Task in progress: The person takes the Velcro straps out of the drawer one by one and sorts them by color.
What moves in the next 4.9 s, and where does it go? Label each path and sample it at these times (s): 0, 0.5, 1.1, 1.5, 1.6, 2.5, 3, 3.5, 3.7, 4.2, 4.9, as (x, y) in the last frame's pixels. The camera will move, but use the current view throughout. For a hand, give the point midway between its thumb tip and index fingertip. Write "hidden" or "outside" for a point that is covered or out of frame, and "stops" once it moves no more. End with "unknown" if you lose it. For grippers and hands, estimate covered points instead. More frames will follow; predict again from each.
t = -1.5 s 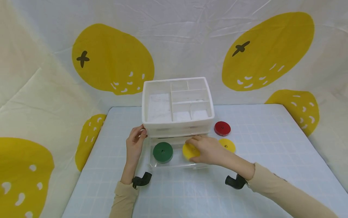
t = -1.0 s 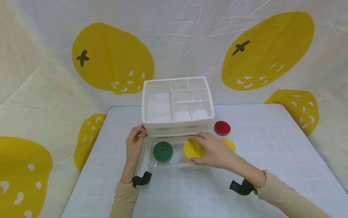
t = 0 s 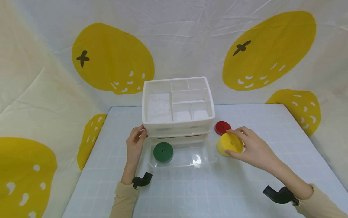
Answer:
yellow Velcro strap roll: (232, 144) (243, 142) (248, 145) stops
right hand: (227, 144) (241, 142) (246, 144) (246, 145) (246, 145) (243, 143) (228, 143) (199, 149) (187, 152) (167, 153) (158, 155)

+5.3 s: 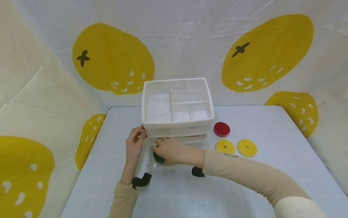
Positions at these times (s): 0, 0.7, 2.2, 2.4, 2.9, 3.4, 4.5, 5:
green Velcro strap roll: (161, 154) (167, 154) (227, 156) (230, 160) (231, 167) stops
right hand: (157, 157) (162, 157) (224, 157) (228, 161) (228, 168) (227, 170) (204, 182) (185, 180)

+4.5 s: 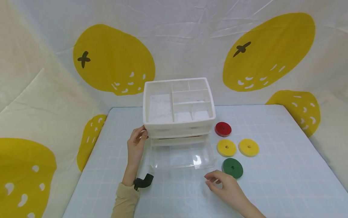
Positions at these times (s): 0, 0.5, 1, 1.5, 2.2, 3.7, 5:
clear plastic drawer: (181, 154) (181, 154) (181, 154) (180, 153) (179, 144) (179, 140) (179, 140)
right hand: (205, 182) (186, 181) (180, 173) (177, 168) (176, 151) (178, 155) (181, 150)

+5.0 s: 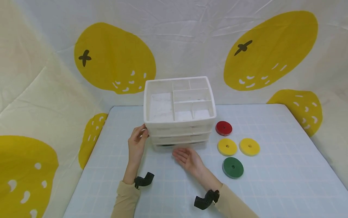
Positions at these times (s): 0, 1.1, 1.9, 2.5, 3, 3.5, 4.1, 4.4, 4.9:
clear plastic drawer: (180, 146) (181, 159) stops
red Velcro strap roll: hidden (196, 156) (196, 156) (196, 156) (195, 157) (195, 157) (197, 154) (205, 151) (228, 141)
right hand: (181, 149) (180, 175) (185, 183) (192, 160) (192, 160) (191, 161) (194, 158) (202, 154) (226, 144)

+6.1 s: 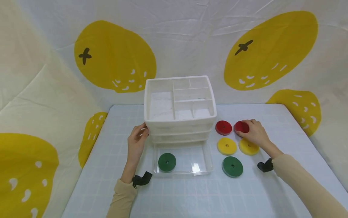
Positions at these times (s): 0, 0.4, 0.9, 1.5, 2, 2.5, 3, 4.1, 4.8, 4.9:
green Velcro strap roll: (167, 162) (167, 162) (167, 162) (167, 162) (167, 162) (167, 162) (167, 162) (167, 162) (177, 155) (180, 153)
right hand: (240, 128) (240, 129) (241, 128) (227, 138) (203, 151) (181, 160) (169, 162) (165, 167) (174, 159) (178, 158)

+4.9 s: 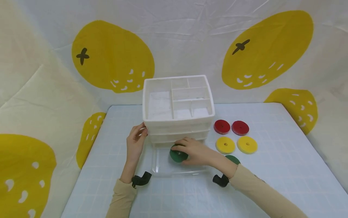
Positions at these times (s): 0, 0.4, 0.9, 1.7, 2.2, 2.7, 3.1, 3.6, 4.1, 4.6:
clear plastic drawer: (179, 164) (179, 164) (179, 164) (179, 164) (179, 164) (179, 164) (179, 164) (179, 164) (179, 164) (183, 157)
green Velcro strap roll: (179, 153) (196, 152) (227, 154) (253, 162) stops
right hand: (176, 157) (193, 157) (225, 159) (251, 165) (251, 167) (251, 167) (231, 162) (197, 183) (180, 181) (179, 176)

